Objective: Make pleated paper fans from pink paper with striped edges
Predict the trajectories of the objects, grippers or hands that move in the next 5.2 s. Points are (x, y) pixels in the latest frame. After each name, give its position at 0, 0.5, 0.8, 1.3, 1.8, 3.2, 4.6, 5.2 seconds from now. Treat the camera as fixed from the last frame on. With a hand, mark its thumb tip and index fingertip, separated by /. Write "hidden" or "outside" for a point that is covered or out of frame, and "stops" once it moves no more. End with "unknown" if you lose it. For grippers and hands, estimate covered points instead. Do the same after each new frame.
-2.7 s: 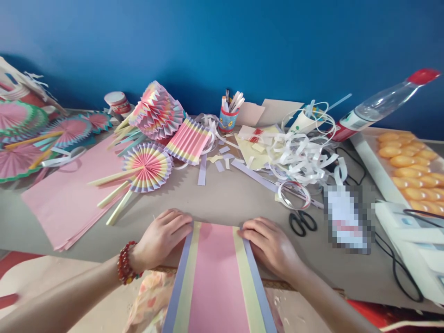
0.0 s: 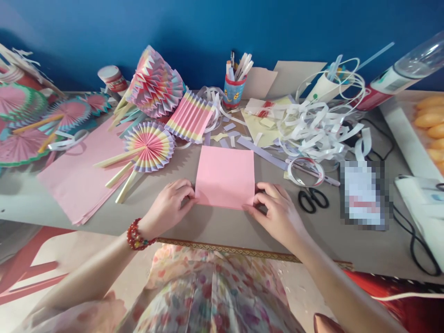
left hand: (194, 197)/(194, 201) (195, 197)/(194, 202) (195, 197)/(194, 202) (194, 197)/(195, 202) (193, 197)/(194, 197) (223, 243)/(228, 206) (218, 251)/(223, 202) (217, 246)/(223, 203)
right hand: (247, 204)/(254, 208) (247, 204)/(253, 208) (247, 204)/(253, 208) (247, 205)/(254, 208) (248, 204)/(256, 200) (241, 210)/(229, 210) (268, 212)/(244, 210) (268, 214)/(254, 213)

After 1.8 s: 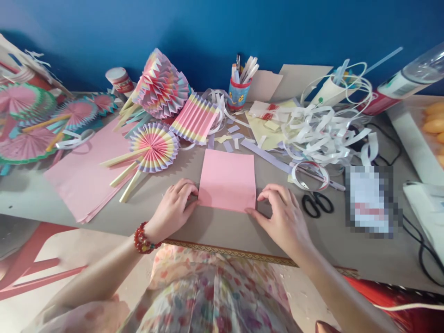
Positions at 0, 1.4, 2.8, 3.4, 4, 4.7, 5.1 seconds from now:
left hand: (197, 199)/(197, 198) (226, 245)/(232, 208) (220, 254)/(226, 204) (220, 248)/(226, 205) (216, 208)/(222, 206) (214, 205)/(215, 206) (212, 191)/(209, 198)
right hand: (252, 206)/(260, 203) (245, 213)/(232, 213) (272, 215)/(247, 213) (272, 218)/(258, 216) (252, 213)/(247, 214) (249, 206)/(248, 211) (245, 200)/(248, 204)

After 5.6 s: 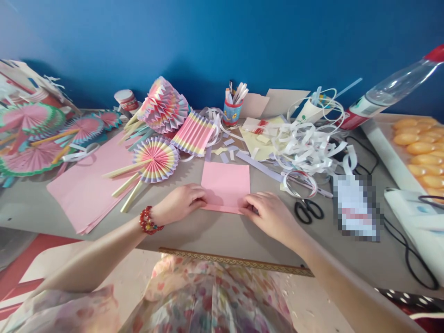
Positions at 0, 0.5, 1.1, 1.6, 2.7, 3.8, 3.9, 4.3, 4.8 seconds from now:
left hand: (207, 201)/(206, 205) (207, 201)/(205, 206) (206, 202)/(205, 208) (206, 203)/(204, 209) (205, 203)/(203, 209) (204, 203)/(208, 206) (202, 204)/(214, 204) (199, 205)/(219, 207) (214, 223)/(226, 210)
right hand: (242, 209)/(245, 210) (242, 208)/(245, 210) (242, 208)/(246, 210) (242, 209)/(247, 211) (245, 207)/(249, 210) (245, 208)/(249, 210) (246, 209)/(250, 210) (250, 211)/(236, 212) (241, 218)/(233, 212)

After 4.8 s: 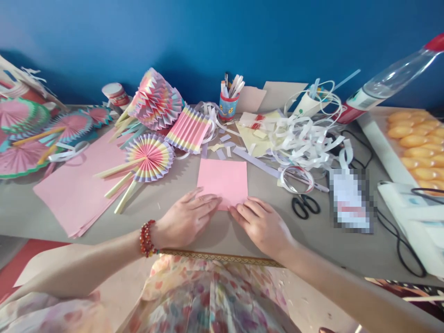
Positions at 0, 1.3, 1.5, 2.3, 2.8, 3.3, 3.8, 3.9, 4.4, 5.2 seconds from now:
pink paper sheet with yellow and purple striped edges: (223, 183) (222, 184) (221, 184) (222, 189) (218, 191) (217, 188) (221, 246) (221, 247) (223, 245) (223, 238)
left hand: (211, 221)/(223, 208) (186, 234)/(196, 206) (180, 209)/(187, 202) (194, 211)/(192, 212) (197, 207)/(188, 176) (189, 210)/(197, 209) (189, 216)/(199, 215) (188, 217)/(199, 215) (188, 214)/(196, 213) (190, 208)/(195, 210)
right hand: (238, 215)/(230, 210) (264, 220)/(245, 212) (256, 218)/(245, 213) (252, 217)/(246, 220) (248, 216)/(256, 190) (251, 215)/(253, 213) (254, 219)/(247, 220) (255, 220)/(246, 218) (255, 217)/(246, 216) (253, 216)/(245, 217)

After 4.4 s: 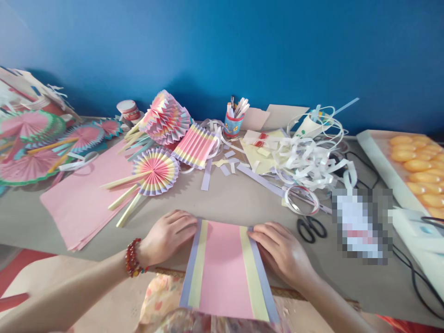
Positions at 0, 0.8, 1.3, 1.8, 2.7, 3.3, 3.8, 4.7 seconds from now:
pink paper sheet with yellow and purple striped edges: (226, 268) (227, 261) (225, 270) (225, 228) (231, 203) stops
left hand: (191, 231)/(199, 231) (194, 225)/(199, 228) (195, 225)/(206, 226) (197, 221)/(201, 226) (199, 216)/(196, 221) stops
right hand: (259, 240)/(250, 237) (258, 238)/(249, 239) (256, 237)/(242, 238) (253, 234)/(247, 235) (247, 226)/(251, 229) stops

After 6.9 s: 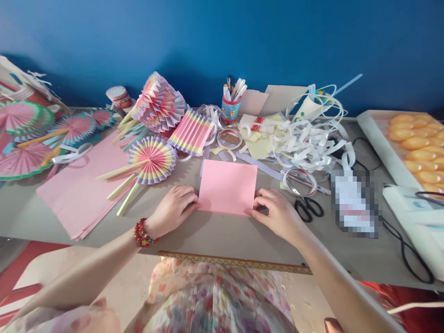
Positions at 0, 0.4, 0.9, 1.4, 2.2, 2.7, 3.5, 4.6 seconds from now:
left hand: (200, 203)/(197, 207) (200, 203)/(196, 207) (199, 203)/(196, 207) (199, 203)/(196, 207) (198, 202)/(196, 206) (197, 201)/(195, 202) (198, 238)/(198, 197) (211, 243)/(219, 209)
right hand: (248, 208)/(256, 214) (247, 208)/(256, 214) (248, 209)/(256, 213) (248, 209)/(255, 213) (246, 215)/(227, 212) (241, 218)/(227, 211) (240, 219)/(226, 212) (266, 226)/(250, 217)

